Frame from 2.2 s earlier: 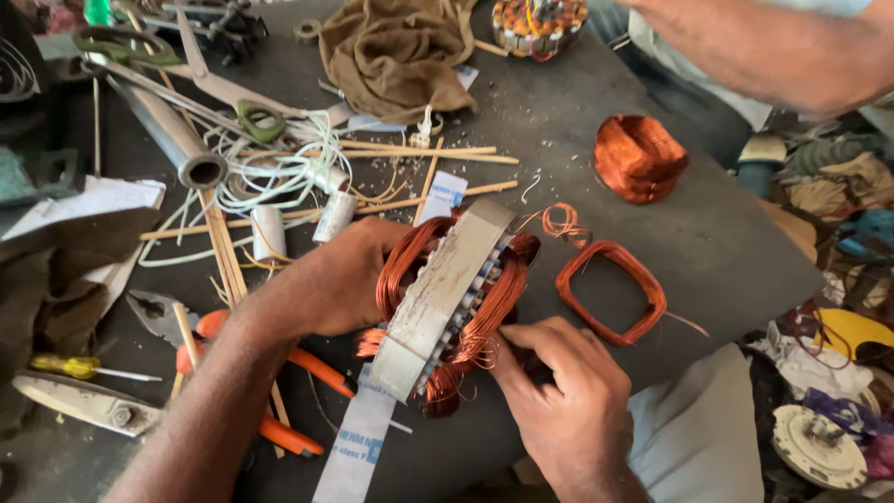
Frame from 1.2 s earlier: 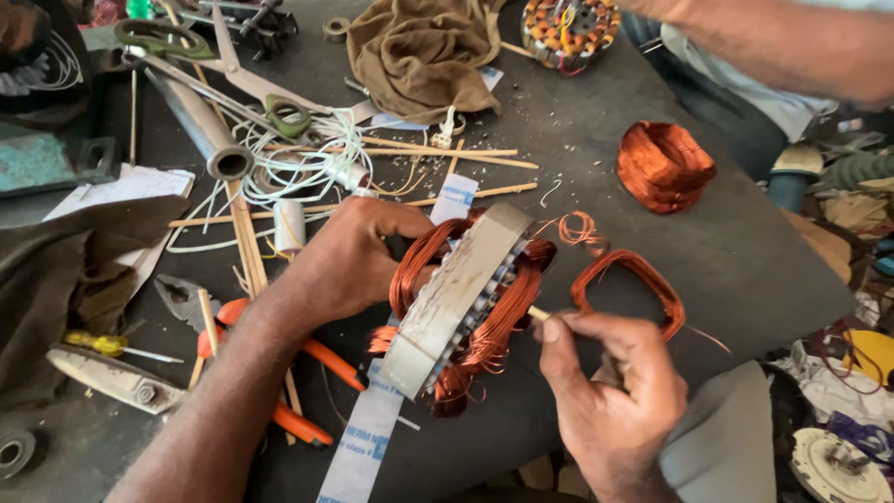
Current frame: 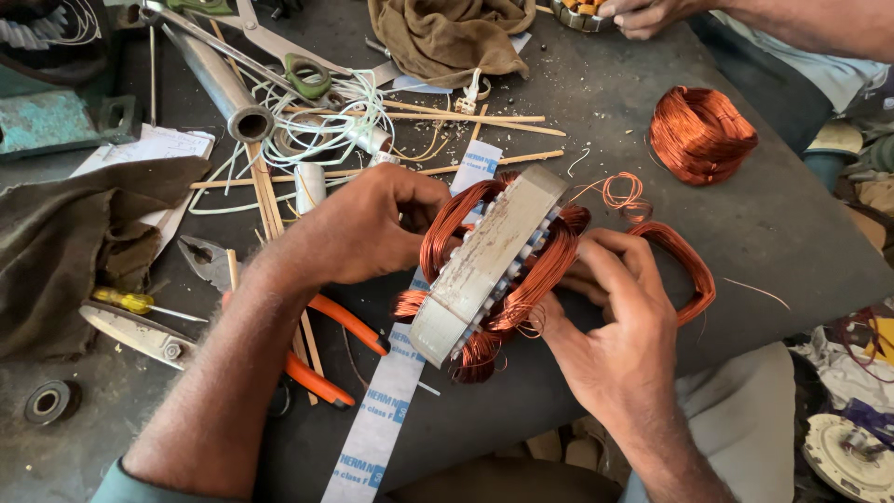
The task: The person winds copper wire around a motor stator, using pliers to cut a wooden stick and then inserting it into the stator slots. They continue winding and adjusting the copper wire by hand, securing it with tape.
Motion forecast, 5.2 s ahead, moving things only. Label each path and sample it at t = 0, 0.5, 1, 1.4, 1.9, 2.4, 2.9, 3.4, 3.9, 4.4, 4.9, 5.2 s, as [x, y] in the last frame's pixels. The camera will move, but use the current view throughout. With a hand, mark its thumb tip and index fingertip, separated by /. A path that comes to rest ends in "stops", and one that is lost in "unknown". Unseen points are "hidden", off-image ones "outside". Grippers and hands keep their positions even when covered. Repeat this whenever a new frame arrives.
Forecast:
left hand: [458, 255]/[461, 244] [463, 267]/[469, 232] [469, 255]/[464, 244] [464, 262]/[462, 242] [467, 261]/[473, 238] [472, 262]/[472, 242] [467, 265]/[471, 247] [463, 268]/[479, 234] [467, 264]/[475, 238] [469, 261]/[473, 236] [463, 271]/[472, 248] [461, 267]/[463, 249]
right hand: [533, 293]/[567, 236] [506, 296]/[537, 233] [498, 303]/[532, 232] [564, 291]/[594, 239] [529, 318]/[539, 299] [520, 319]/[534, 308] [518, 324]/[523, 307] [516, 321]/[530, 310] [509, 329]/[501, 298] [518, 318]/[527, 311] [517, 315]/[516, 281] [516, 323]/[534, 291]

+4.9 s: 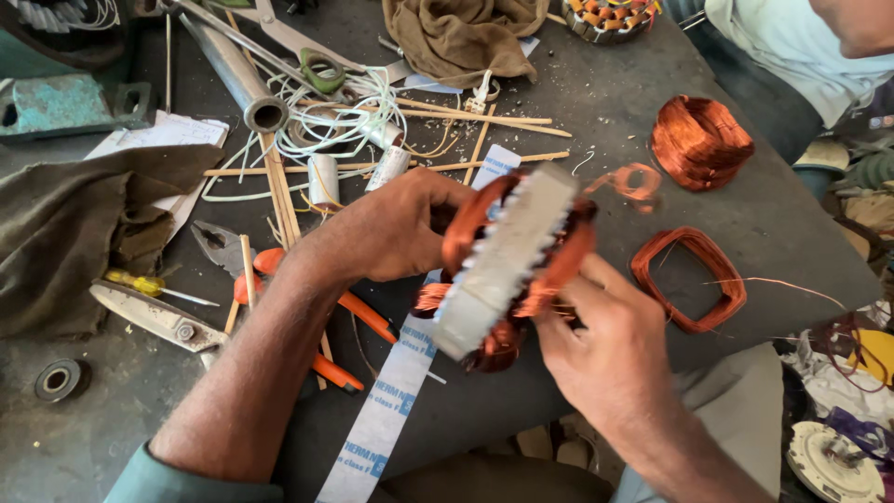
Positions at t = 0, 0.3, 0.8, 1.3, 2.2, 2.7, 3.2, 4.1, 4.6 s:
left hand: [483, 259]/[491, 238] [479, 255]/[481, 239] [473, 256]/[483, 243] [478, 252]/[481, 245] [479, 257]/[475, 246] [480, 255]/[481, 244] [478, 256]/[471, 253] [484, 254]/[479, 239] [489, 253]/[459, 242]
right hand: [534, 302]/[535, 269] [533, 309]/[552, 278] [542, 302]/[544, 269] [536, 299]/[553, 270] [532, 283]/[597, 244] [524, 284]/[592, 233] [522, 281]/[592, 234] [523, 288]/[589, 214] [520, 282]/[585, 214]

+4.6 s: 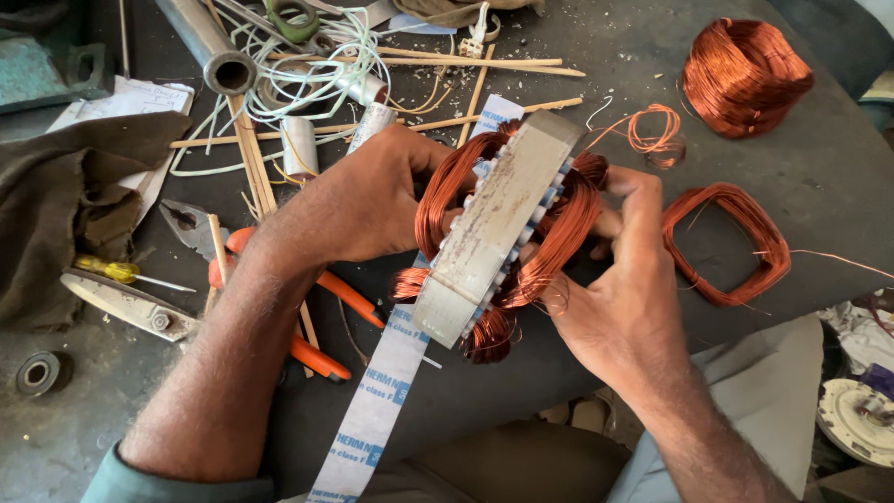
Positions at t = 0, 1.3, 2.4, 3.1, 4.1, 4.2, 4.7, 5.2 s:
left hand: [481, 225]/[449, 213] [475, 229]/[474, 203] [481, 229]/[473, 199] [474, 231]/[472, 208] [457, 226]/[442, 209] [460, 227]/[443, 209] [465, 232]/[474, 203] [463, 229]/[448, 210]
right hand: [512, 259]/[592, 178] [512, 258]/[573, 183] [508, 254]/[573, 188] [585, 261]/[657, 189] [634, 347]/[673, 325] [599, 332]/[631, 310] [512, 278]/[533, 236] [517, 275]/[541, 240]

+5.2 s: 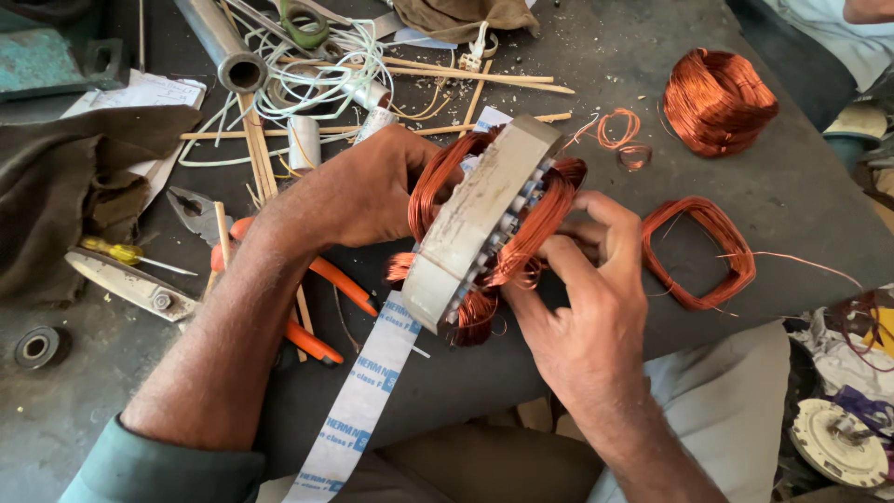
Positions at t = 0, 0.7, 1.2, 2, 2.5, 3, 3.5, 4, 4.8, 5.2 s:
left hand: [454, 227]/[440, 209] [461, 226]/[458, 210] [460, 232]/[473, 204] [457, 230]/[474, 199] [460, 230]/[474, 199] [460, 230]/[474, 204] [455, 231]/[457, 216] [457, 222]/[461, 214] [460, 236]/[476, 210] [463, 233]/[476, 210]
right hand: [505, 271]/[528, 237] [510, 267]/[534, 240] [531, 273]/[549, 252] [521, 278]/[540, 268] [514, 276]/[533, 253] [515, 279]/[536, 263] [523, 279]/[547, 271] [523, 283]/[548, 256] [522, 275]/[529, 243] [520, 282]/[540, 251]

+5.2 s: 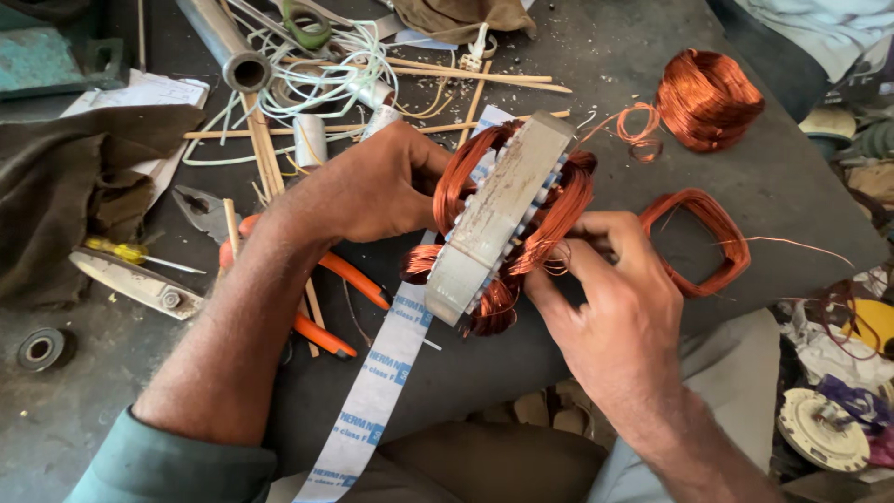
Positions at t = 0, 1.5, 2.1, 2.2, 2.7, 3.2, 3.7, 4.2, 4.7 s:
left hand: [474, 224]/[485, 202] [488, 202]/[473, 205] [469, 220]/[469, 203] [469, 220]/[469, 203] [472, 221]/[449, 208] [472, 220]/[462, 202] [476, 220]/[467, 198] [476, 227]/[461, 201] [472, 220]/[468, 199]
right hand: [530, 271]/[550, 240] [525, 259]/[540, 229] [529, 248]/[571, 226] [534, 245]/[567, 220] [550, 243]/[561, 213] [555, 242]/[559, 211] [546, 246]/[555, 210] [547, 246]/[560, 227] [526, 241]/[538, 212]

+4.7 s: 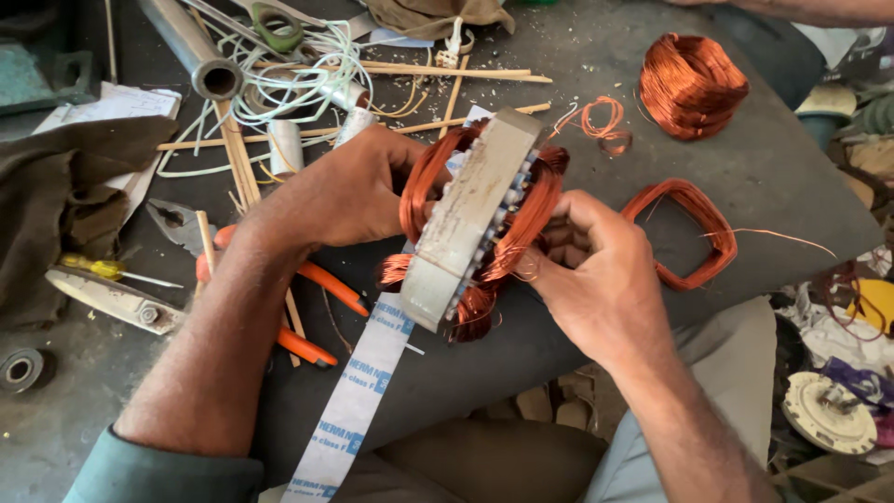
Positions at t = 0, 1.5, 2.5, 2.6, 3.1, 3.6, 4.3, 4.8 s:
left hand: [451, 229]/[447, 207] [449, 222]/[443, 206] [440, 235]/[452, 210] [441, 240]/[449, 213] [430, 243]/[442, 218] [449, 234]/[441, 227] [458, 233]/[454, 222] [452, 234]/[449, 227]
right hand: [507, 248]/[519, 218] [511, 253]/[515, 225] [505, 260]/[519, 220] [501, 261]/[518, 218] [497, 256]/[515, 223] [496, 255]/[522, 223] [500, 252]/[510, 232] [510, 256]/[499, 229]

